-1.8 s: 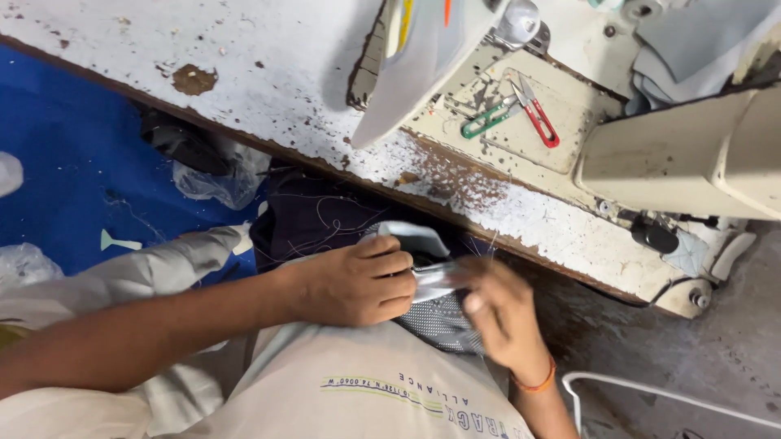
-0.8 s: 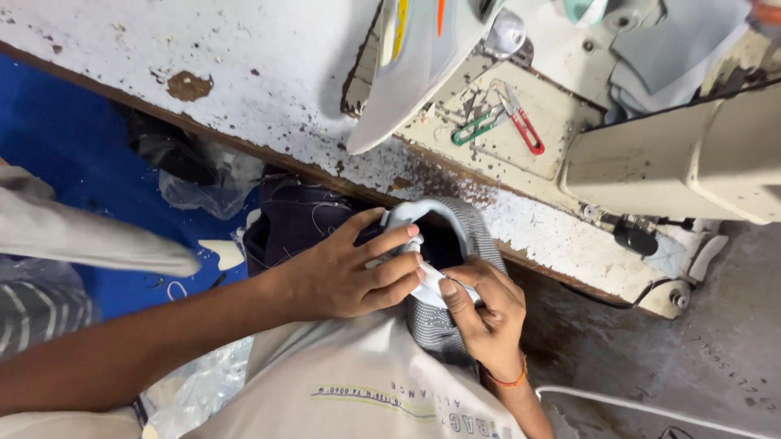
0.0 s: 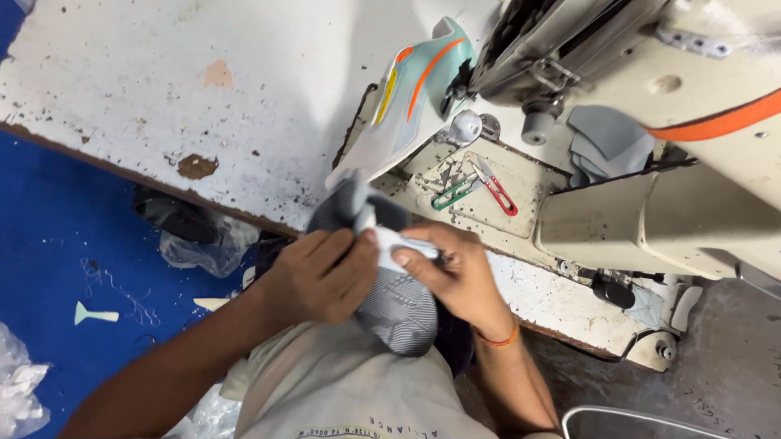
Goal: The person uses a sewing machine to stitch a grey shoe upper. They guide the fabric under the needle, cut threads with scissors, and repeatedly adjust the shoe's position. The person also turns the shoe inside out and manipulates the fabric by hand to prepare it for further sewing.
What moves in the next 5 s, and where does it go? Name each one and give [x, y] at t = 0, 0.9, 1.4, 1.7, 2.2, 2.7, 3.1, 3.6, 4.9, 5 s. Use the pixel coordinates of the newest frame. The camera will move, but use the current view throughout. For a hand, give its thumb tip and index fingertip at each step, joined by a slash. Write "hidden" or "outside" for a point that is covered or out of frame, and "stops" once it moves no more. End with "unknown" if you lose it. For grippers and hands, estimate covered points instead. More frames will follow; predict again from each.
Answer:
grey knit shoe upper: [388, 278] [405, 180] [390, 167] [387, 167] [414, 140] [399, 153] [391, 164] [390, 166] [403, 158] [402, 161]
left hand: [362, 255]/[364, 247] [412, 130]/[421, 119] [426, 108]/[423, 102] [367, 137]/[420, 113] [445, 146]/[420, 126] [425, 130]/[412, 120] [416, 127]/[402, 125] [415, 122]/[403, 116] [438, 115]/[448, 35] [437, 123]/[446, 43]
right hand: [401, 261]/[400, 243] [446, 147]/[448, 163] [444, 154]/[444, 183] [435, 162]/[439, 179] [434, 162]/[440, 179] [430, 165]/[430, 174] [437, 164]/[427, 170] [436, 160]/[435, 171] [448, 154]/[443, 172] [449, 161]/[445, 181]

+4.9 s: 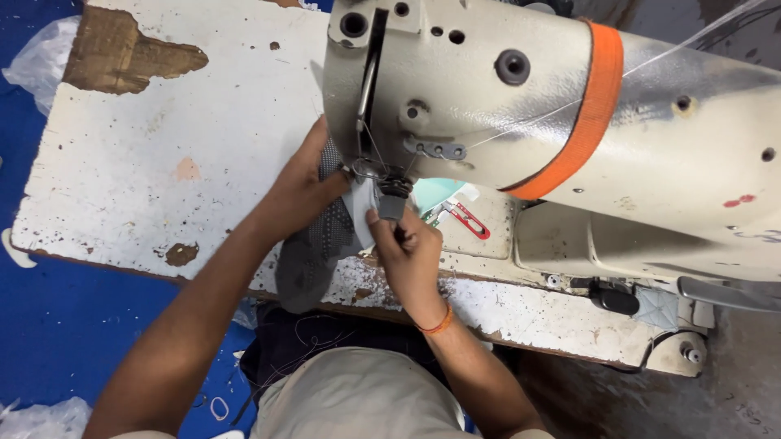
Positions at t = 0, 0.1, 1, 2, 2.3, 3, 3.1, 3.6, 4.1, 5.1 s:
grey knit shoe upper: [327, 226] [328, 228] [321, 231] [308, 222] [305, 219] [311, 233] [312, 234] [318, 229] stops
white and mint shoe upper with orange stripe: [433, 193] [433, 193] [433, 193] [433, 193] [433, 193] [433, 193] [433, 193] [433, 193] [433, 193] [299, 134]
left hand: [354, 177]/[347, 102] [357, 184]/[349, 109] [352, 185]/[346, 117] [332, 180]/[330, 156] [333, 175]/[327, 156] [345, 190]/[344, 120] [343, 194]/[343, 123] [345, 191]/[340, 117] [340, 194]/[335, 119] [343, 192]/[339, 128]
right hand: [371, 213]/[372, 229] [374, 218]/[377, 236] [367, 230]/[372, 242] [657, 288]/[677, 279] outside outside [711, 324]/[739, 336] [363, 227]/[372, 229] [362, 233]/[372, 247] [398, 207]/[398, 213]

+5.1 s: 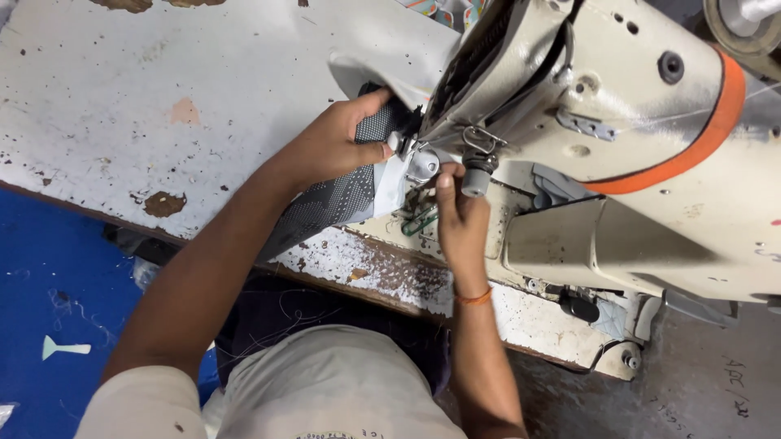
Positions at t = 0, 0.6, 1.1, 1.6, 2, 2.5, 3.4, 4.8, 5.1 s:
grey knit shoe upper: [348, 185] [353, 180] [230, 169] [376, 258] [394, 317] [397, 303] [414, 293] [364, 355] [366, 368]
white and mint shoe upper with orange stripe: [384, 83] [363, 113] stops
left hand: [390, 154]/[390, 93] [393, 152]/[402, 98] [229, 176]/[174, 119] [291, 350]/[292, 284] [305, 381]/[332, 372] [330, 380]/[367, 322] [340, 314]/[330, 302] [347, 408]/[354, 395] [341, 427]/[354, 401]

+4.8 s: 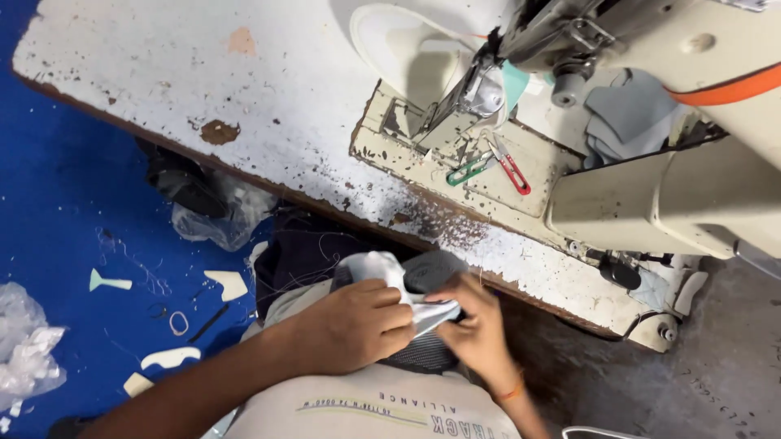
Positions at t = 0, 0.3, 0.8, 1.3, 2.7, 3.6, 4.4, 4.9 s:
grey knit shoe upper: [409, 305] [411, 316] [418, 283] [410, 271] [326, 210] [443, 123] [418, 120] [397, 137]
left hand: [396, 351]/[403, 338] [390, 367]/[403, 345] [388, 328]/[415, 269] [408, 321]/[378, 331] [330, 232]/[326, 228] [444, 85]/[436, 81] [406, 113]/[414, 95] [413, 141]/[417, 117]
right hand: [432, 322]/[433, 298] [440, 337]/[436, 324] [465, 281]/[465, 281] [470, 316]/[486, 310] [365, 246]/[366, 224] [462, 115]/[471, 123] [455, 126]/[461, 133] [428, 149]/[433, 151]

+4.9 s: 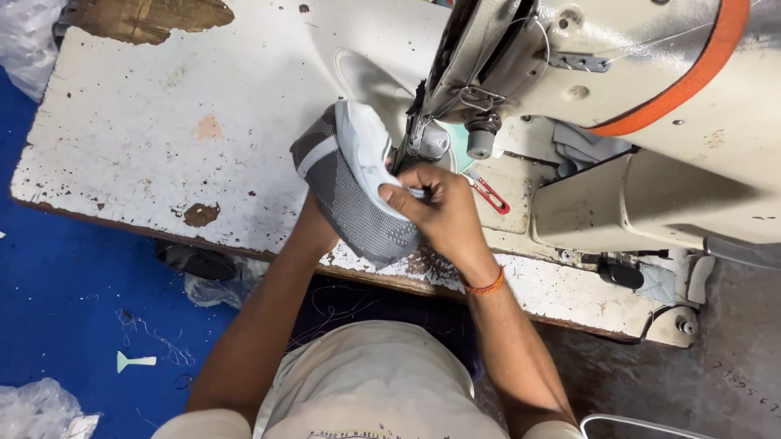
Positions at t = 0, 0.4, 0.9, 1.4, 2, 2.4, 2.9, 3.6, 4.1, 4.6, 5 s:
grey knit shoe upper: [356, 183] [338, 202] [333, 195] [334, 206] [308, 221] [330, 185] [381, 139] [381, 137] [379, 139] [386, 140] [386, 141]
left hand: [376, 181]/[377, 155] [345, 225]/[353, 187] [357, 228]/[349, 210] [365, 243]/[358, 227] [339, 244]/[327, 224] [350, 180]/[334, 160] [399, 127]/[399, 106] [407, 147]/[390, 120] [398, 149]/[391, 132] [402, 147]/[396, 130] [402, 141]/[398, 123]
right hand: [382, 194]/[389, 193] [373, 217]/[387, 208] [374, 241]/[393, 228] [379, 246]/[382, 232] [371, 260]/[370, 249] [377, 210]/[376, 204] [414, 163]/[416, 185] [412, 171]/[421, 174] [420, 176]/[419, 181] [425, 182]/[417, 180] [421, 181]/[409, 184]

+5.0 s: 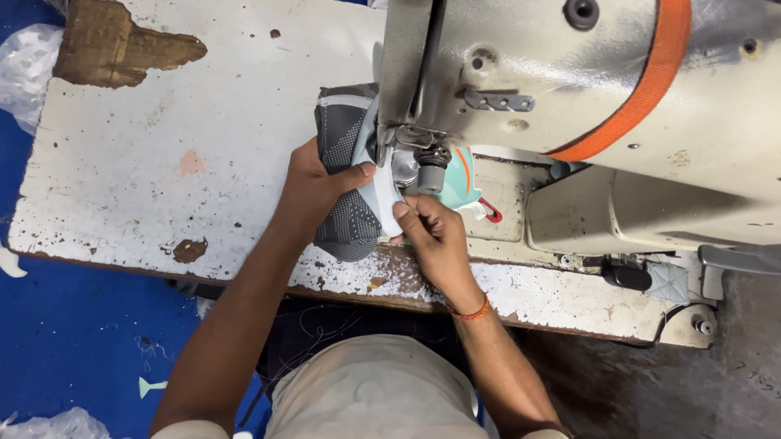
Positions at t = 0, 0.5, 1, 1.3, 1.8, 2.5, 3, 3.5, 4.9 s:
grey knit shoe upper: [356, 171] [352, 169] [347, 168] [346, 166] [339, 161] [352, 157] [336, 173] [251, 144] [312, 260]
white and mint shoe upper with orange stripe: [458, 179] [458, 179] [458, 179] [458, 179] [458, 179] [458, 179] [458, 179] [346, 126] [317, 168]
red thread snips: [487, 209] [487, 209] [487, 209] [487, 209] [487, 209] [487, 209] [487, 209] [487, 209] [356, 224]
left hand: [371, 171]/[367, 152] [370, 155]/[359, 132] [365, 173]/[354, 121] [367, 161]/[366, 105] [374, 136]/[384, 77] [387, 121]/[378, 73] [372, 132]/[352, 73] [296, 167]/[231, 124] [316, 265]/[316, 240]
right hand: [397, 208]/[387, 210] [389, 197]/[380, 195] [385, 205]/[375, 209] [383, 196]/[371, 204] [377, 178]/[370, 188] outside unknown

